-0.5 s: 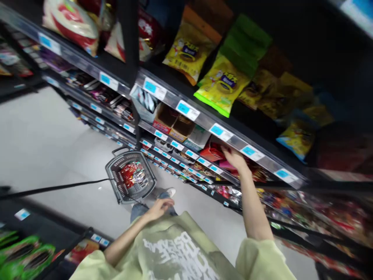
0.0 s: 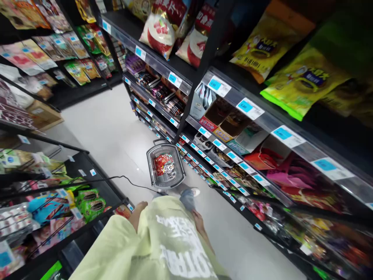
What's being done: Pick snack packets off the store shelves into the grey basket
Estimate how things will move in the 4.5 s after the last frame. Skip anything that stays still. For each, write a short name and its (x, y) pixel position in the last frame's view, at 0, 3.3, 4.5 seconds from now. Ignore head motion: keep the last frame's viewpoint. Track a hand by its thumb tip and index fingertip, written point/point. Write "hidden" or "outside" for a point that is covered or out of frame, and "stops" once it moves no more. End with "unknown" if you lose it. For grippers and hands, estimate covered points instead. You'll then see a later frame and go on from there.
left hand: (154, 202)/(152, 201) (157, 167)/(151, 164) (156, 168)/(151, 165)

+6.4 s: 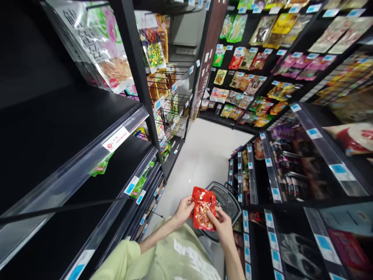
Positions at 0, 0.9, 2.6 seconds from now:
bunch of red snack packets: (204, 208) (209, 202) (259, 235)
left hand: (198, 200)/(201, 201) (200, 199)/(197, 193) (245, 221)/(244, 214)
right hand: (208, 214)/(209, 210) (214, 209)/(219, 220) (266, 240)/(258, 229)

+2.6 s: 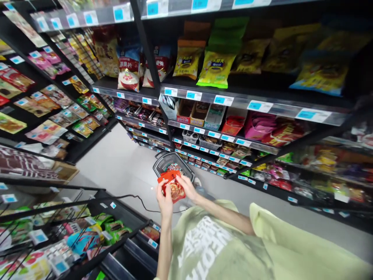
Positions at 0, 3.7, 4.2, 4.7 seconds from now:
bunch of red snack packets: (172, 185) (199, 162) (201, 162) (204, 162)
left hand: (168, 185)/(165, 182) (196, 153)/(194, 154) (199, 154)/(196, 154) (205, 164)/(201, 158)

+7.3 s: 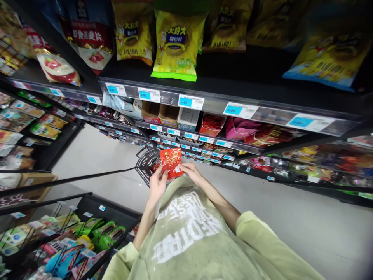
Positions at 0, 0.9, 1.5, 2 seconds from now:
left hand: (168, 170)/(168, 164) (177, 174)/(169, 158) (166, 166)/(166, 163) (165, 166)/(166, 164)
right hand: (179, 165)/(177, 172) (181, 161)/(180, 170) (179, 161)/(181, 162) (180, 160)/(183, 157)

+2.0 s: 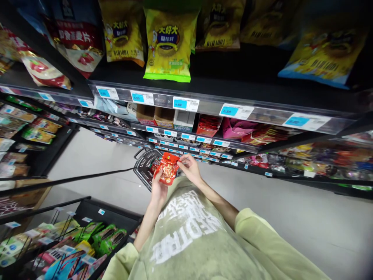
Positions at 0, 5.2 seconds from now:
bunch of red snack packets: (167, 168) (203, 127)
left hand: (163, 169)/(164, 167) (180, 179)/(185, 179)
right hand: (178, 163)/(181, 160) (209, 127)/(207, 117)

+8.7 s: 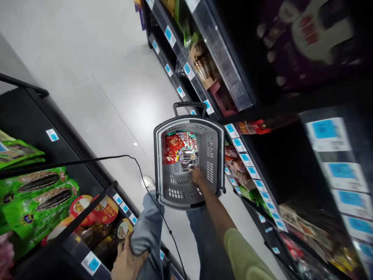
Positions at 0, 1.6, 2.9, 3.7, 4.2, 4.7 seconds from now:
bunch of red snack packets: (173, 148) hidden (160, 274) hidden hidden hidden
left hand: (147, 246)/(133, 228) (136, 234)/(129, 227) outside unknown

